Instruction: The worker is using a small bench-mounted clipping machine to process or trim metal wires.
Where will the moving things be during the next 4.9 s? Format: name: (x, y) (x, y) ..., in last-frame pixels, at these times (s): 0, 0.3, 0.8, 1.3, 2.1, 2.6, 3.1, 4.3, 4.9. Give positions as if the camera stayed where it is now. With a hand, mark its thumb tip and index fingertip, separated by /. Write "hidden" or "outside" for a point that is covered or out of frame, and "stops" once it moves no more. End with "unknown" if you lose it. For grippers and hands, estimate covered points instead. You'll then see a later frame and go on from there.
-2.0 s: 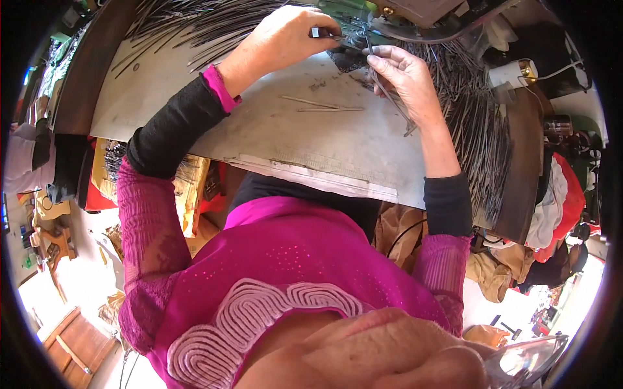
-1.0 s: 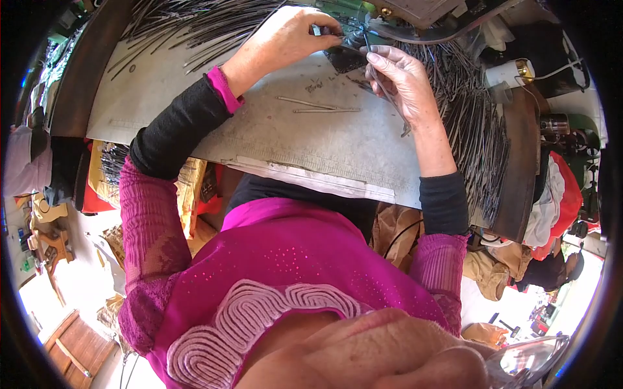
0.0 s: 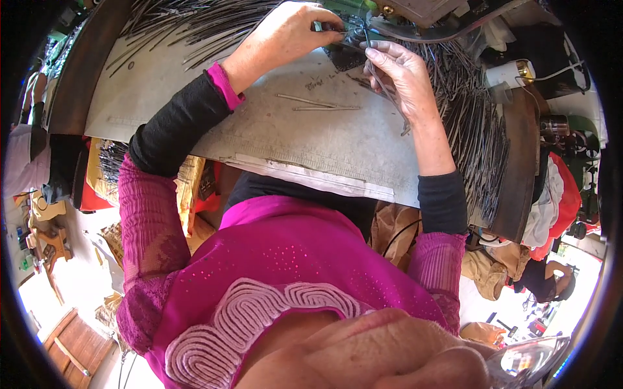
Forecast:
hinged metal rib assembly: (384, 88) (384, 89) (385, 89) (387, 92) (370, 91) (359, 69) (373, 50) (362, 35) (353, 70)
long metal rib: (347, 34) (347, 35) (304, 75) (339, 88) (331, 88) (344, 80) (371, 47) hidden hidden
left hand: (337, 36)/(337, 24) (340, 37)/(341, 25) (339, 26)/(344, 24) (353, 29)/(361, 25) (356, 30)/(337, 43) (351, 69)/(346, 68) (349, 48)/(340, 55) (342, 17)/(330, 34) (322, 46)/(310, 50)
right hand: (372, 52)/(365, 48) (371, 54)/(366, 50) (376, 53)/(367, 48) (379, 63)/(371, 57) (363, 70)/(356, 69) (363, 74)/(361, 74) (397, 53)/(385, 50) (405, 45)/(395, 38) (363, 84)/(363, 74)

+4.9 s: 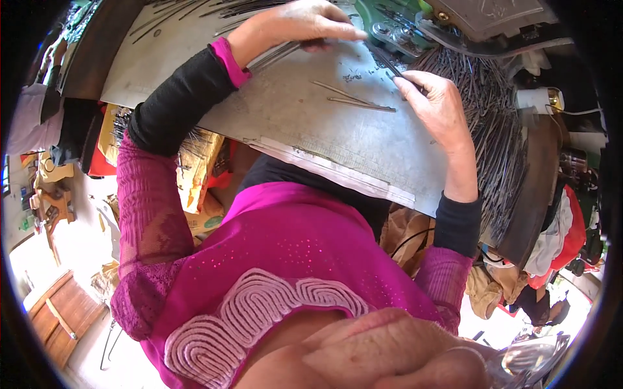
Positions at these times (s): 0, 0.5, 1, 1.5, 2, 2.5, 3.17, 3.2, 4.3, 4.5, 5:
hinged metal rib assembly: (391, 68) (406, 88) (401, 98) (397, 100) (396, 98) (387, 93) (399, 94) (399, 92) (432, 102) (483, 137) hidden
short metal strut: (340, 92) (340, 92) (340, 92) (340, 92) (340, 92) (340, 92) (340, 92) (340, 92) (340, 92) (340, 92) (380, 101)
thin hooked wire: hidden hidden hidden (319, 65) (323, 69) (345, 59) hidden hidden hidden hidden hidden
left hand: (365, 38)/(350, 40) (355, 13)/(344, 10) (368, 19)/(373, 11) (398, 30)/(391, 33) (396, 31)/(399, 30) (406, 28)/(402, 30) (405, 34)/(396, 44) (405, 34)/(395, 46) (410, 52)/(390, 57) (375, 83)/(362, 76) (365, 98)/(358, 91)
right hand: (400, 84)/(401, 74) (400, 85)/(394, 73) (396, 85)/(388, 72) (395, 81)/(387, 75) (399, 77)/(388, 69) (396, 71)/(387, 67) (408, 59)/(401, 56) (407, 58)/(401, 56) (436, 69)/(418, 62) (482, 111)/(472, 105) (421, 101)/(426, 99)

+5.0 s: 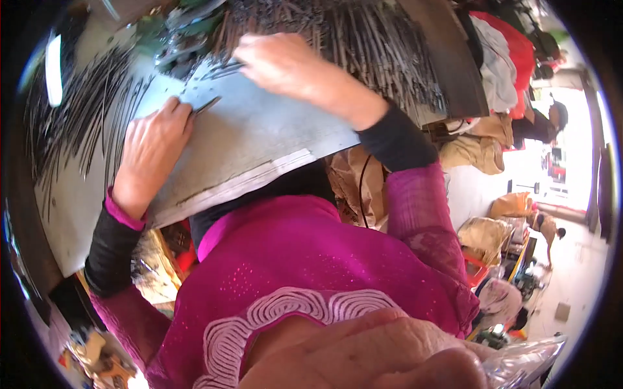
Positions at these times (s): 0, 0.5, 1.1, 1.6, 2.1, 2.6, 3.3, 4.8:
short metal strut: (204, 107) (175, 89) (162, 88) (162, 76) (163, 69) (151, 63) (158, 58) hidden
hinged metal rib assembly: hidden (224, 62) (213, 55) (212, 69) (207, 59) (203, 47) (204, 49) (227, 64)
left hand: (191, 117)/(182, 118) (170, 98)/(171, 87) (167, 72)/(172, 84) (164, 68)/(171, 73) (163, 63)/(170, 64) (156, 48)/(158, 65) (161, 54)/(170, 55) (127, 70)/(123, 57)
right hand: (244, 68)/(249, 61) (243, 69)/(243, 60) (214, 55)/(212, 53) (206, 64)/(200, 62) (204, 56)/(197, 51) (199, 43)/(194, 39) (201, 43)/(197, 40) (199, 40)/(195, 44)

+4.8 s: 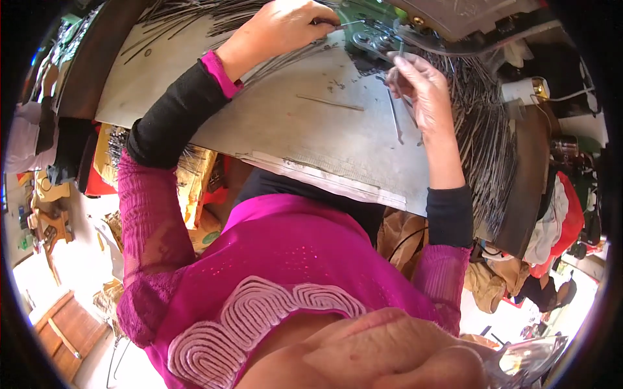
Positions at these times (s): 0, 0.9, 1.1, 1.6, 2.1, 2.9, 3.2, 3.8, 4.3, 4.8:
hinged metal rib assembly: (403, 95) (407, 100) (407, 100) (410, 98) (408, 103) (380, 82) (385, 74) (402, 57) (400, 45) (398, 44)
long metal rib: hidden (369, 43) (368, 44) (328, 81) (386, 101) (353, 100) (364, 86) (401, 53) hidden hidden
left hand: (338, 25)/(341, 13) (360, 43)/(372, 36) (360, 45)/(369, 37) (371, 36)/(378, 33) (381, 37)/(388, 34) (387, 54)/(375, 62) (375, 79)/(370, 78) (382, 52)/(368, 57) (373, 28)/(354, 40) (374, 27)/(352, 35)
right hand: (401, 60)/(391, 58) (398, 60)/(389, 58) (397, 61)/(388, 59) (402, 61)/(390, 54) (400, 75)/(393, 67) (375, 100)/(371, 103) (382, 89)/(381, 89) (424, 64)/(412, 59) (430, 54)/(419, 49) (428, 52)/(416, 47)

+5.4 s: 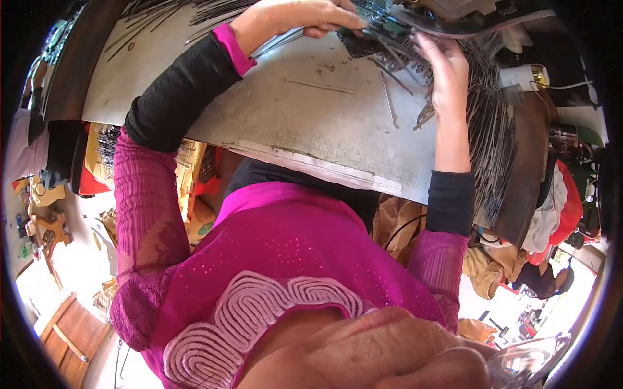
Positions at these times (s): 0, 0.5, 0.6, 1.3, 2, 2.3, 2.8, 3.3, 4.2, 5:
short metal strut: (319, 87) (319, 87) (319, 87) (319, 87) (319, 87) (319, 87) (319, 87) (319, 87) (319, 87) (333, 59)
hinged metal rib assembly: (391, 46) (382, 73) (377, 79) (366, 92) (368, 86) (367, 85) (381, 86) (376, 81) (470, 118) hidden
dark metal strut: (388, 100) (388, 100) (388, 100) (388, 100) (388, 100) (388, 100) (388, 100) (388, 100) (388, 100) (374, 100)
thin hooked wire: hidden hidden hidden (292, 55) (307, 51) (307, 52) (340, 55) (323, 82) hidden hidden
left hand: (364, 20)/(347, 32) (325, 27)/(321, 16) (315, 27)/(307, 20) (359, 18)/(363, 25) (376, 14)/(367, 23) (372, 10)/(364, 22) (377, 16)/(371, 29) (375, 16)/(366, 33) (336, 83)/(333, 70) (344, 57)/(341, 47)
right hand: (432, 35)/(427, 26) (381, 66)/(375, 55) (376, 71)/(371, 61) (367, 78)/(362, 67) (376, 65)/(367, 55) (377, 62)/(365, 55) (381, 50)/(376, 50) (378, 44)/(372, 44) (462, 92)/(464, 85) (392, 107)/(397, 104)

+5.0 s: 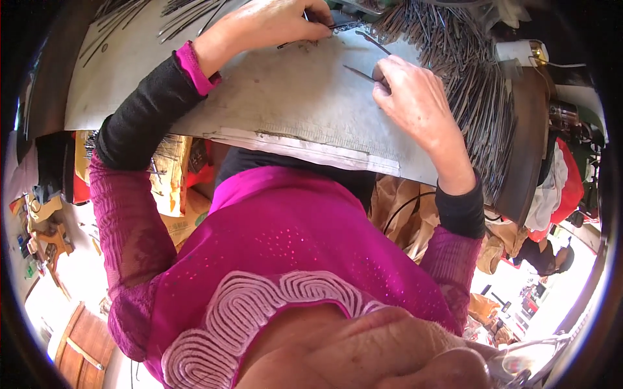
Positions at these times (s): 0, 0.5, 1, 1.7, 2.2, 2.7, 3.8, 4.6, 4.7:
short metal strut: (316, 33) (322, 26) (324, 21) outside outside (381, 12) (380, 35) (371, 41) (368, 41)
dark metal strut: (364, 75) (365, 40) (370, 39) (380, 15) (381, 18) (397, 13) (396, 10) (397, 26) (394, 27)
left hand: (329, 31)/(324, 21) (339, 25)/(329, 19) (336, 20)/(330, 14) outside outside/(339, 1) (376, 17)/(367, 28) outside outside outside
right hand: (385, 82)/(390, 79) (369, 47)/(364, 42) (372, 42)/(365, 36) (383, 18)/(374, 13) (383, 20)/(375, 14) (420, 11)/(412, 7) (411, 11)/(405, 8) (389, 2)/(380, 1) (392, 3)/(381, 3)

